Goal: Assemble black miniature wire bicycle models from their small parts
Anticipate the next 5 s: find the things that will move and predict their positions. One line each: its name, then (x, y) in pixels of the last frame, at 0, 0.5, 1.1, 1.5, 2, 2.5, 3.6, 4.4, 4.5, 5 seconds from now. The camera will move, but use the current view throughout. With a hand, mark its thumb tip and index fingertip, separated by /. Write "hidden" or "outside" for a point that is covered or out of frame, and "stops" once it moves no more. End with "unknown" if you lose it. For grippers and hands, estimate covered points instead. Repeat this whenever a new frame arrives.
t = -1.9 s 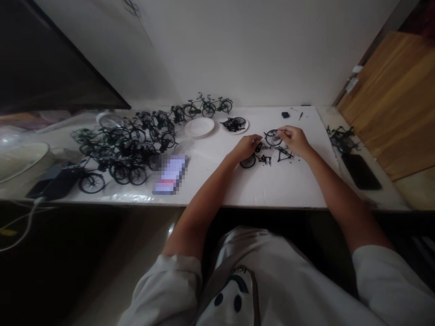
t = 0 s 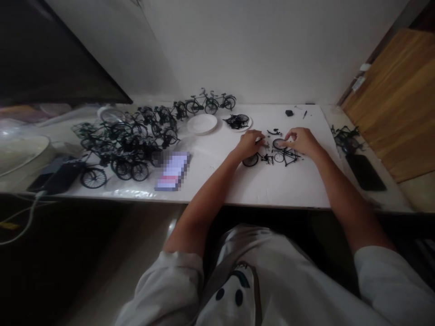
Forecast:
black miniature spoked wheel: (250, 159) (250, 159) (250, 159) (250, 159) (250, 159) (250, 159) hidden (236, 151) stops
black miniature bicycle frame: (289, 157) (289, 157) (289, 157) (289, 157) (288, 156) (287, 154) (284, 153) (278, 132) (277, 132) (277, 136)
left hand: (263, 141)/(265, 139) (272, 164)/(272, 142) (275, 156)/(279, 143) unknown
right hand: (277, 145)/(285, 141) (275, 156)/(285, 153) (273, 148)/(283, 151) (277, 146)/(287, 151) (276, 165)/(284, 159) (275, 162)/(284, 159) (275, 145)/(282, 148) (282, 127)/(283, 137) (282, 127)/(283, 137) (276, 133)/(285, 143)

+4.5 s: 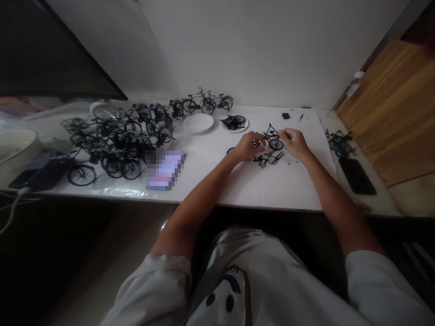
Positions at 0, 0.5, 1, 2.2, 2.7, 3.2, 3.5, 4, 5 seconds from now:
left hand: (269, 148)/(267, 145) (272, 143)/(263, 123) (270, 136)/(269, 140) (268, 134)/(265, 143) (268, 134)/(265, 142) (267, 133)/(265, 140) (267, 133)/(265, 140) (266, 133)/(265, 140) (264, 128)/(266, 137)
right hand: (277, 130)/(278, 140) (272, 135)/(280, 146) (270, 138)/(271, 142) (302, 129)/(301, 120) (296, 130)/(291, 122) (272, 142)/(273, 138) (267, 148)/(268, 144) (275, 162)/(276, 156) (271, 160)/(276, 158)

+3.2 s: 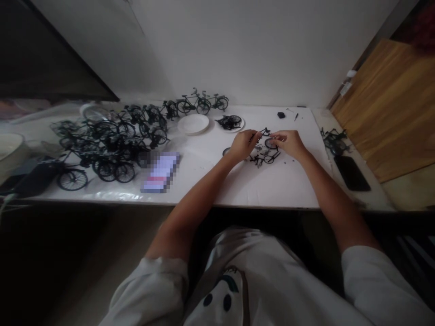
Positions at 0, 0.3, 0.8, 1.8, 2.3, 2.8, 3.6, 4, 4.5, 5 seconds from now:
black miniature bicycle frame: (263, 134) (263, 134) (264, 134) (262, 134) (263, 136) (264, 137) (264, 141) (265, 144) (263, 137) (253, 134)
left hand: (262, 133)/(260, 140) (262, 133)/(261, 140) (262, 132)/(260, 140) (259, 128)/(262, 136) (257, 130)/(261, 136) (258, 132)/(261, 139) (263, 137)/(265, 144) (265, 142)/(267, 148) (261, 133)/(265, 137) (266, 136)/(268, 142)
right hand: (268, 142)/(268, 137) (263, 148)/(264, 144) (271, 162)/(272, 156) (268, 159)/(272, 157) (270, 144)/(273, 143) (270, 143)/(272, 144) (269, 142)/(270, 144) (267, 141)/(268, 144) (270, 134)/(271, 140) (267, 140)/(267, 142)

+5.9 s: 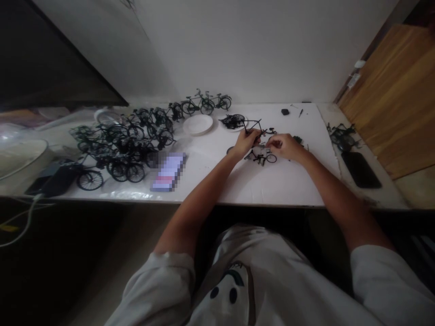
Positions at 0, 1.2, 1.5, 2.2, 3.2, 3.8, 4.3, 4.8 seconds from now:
right hand: (267, 149)/(265, 148) (259, 157)/(257, 155) (258, 158)/(257, 158) (257, 160)/(250, 159) (269, 139)/(267, 141) (264, 147)/(261, 148) (264, 149)/(259, 148) (262, 147)/(259, 144)

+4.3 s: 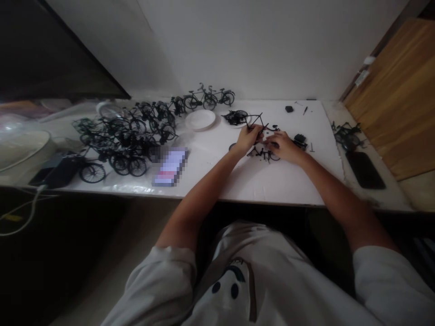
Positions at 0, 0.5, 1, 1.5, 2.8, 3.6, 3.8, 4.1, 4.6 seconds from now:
right hand: (267, 146)/(262, 146) (265, 145)/(262, 142) (263, 148)/(262, 148) (269, 144)/(273, 130) (276, 137)/(274, 134) (284, 136)/(279, 134) (282, 136)/(280, 134) (278, 134)/(282, 135) (274, 129)/(274, 128)

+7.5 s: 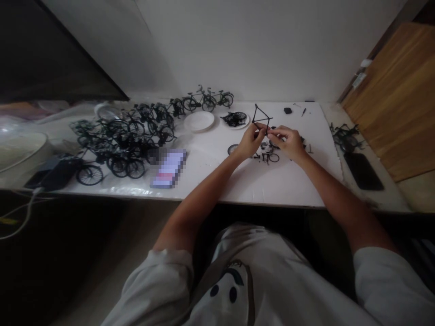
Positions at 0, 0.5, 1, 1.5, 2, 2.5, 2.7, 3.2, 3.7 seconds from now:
black miniature bicycle frame: (261, 117) (263, 118) (254, 115) (253, 114) (254, 115) (253, 115) (253, 115) (244, 127) (248, 139)
left hand: (267, 127)/(267, 129) (267, 128)/(269, 130) (258, 122)/(261, 126) (257, 122)/(260, 125) (259, 125)/(260, 126) (258, 124)/(260, 125) (257, 124)/(259, 125) (240, 131)/(240, 134) (243, 139)/(244, 137)
right hand: (268, 135)/(266, 135) (267, 134)/(267, 135) (275, 141)/(266, 142) (271, 148)/(260, 149) (273, 146)/(261, 148) (263, 154)/(269, 152) (262, 147)/(269, 148) (268, 137)/(274, 140) (268, 138)/(272, 140)

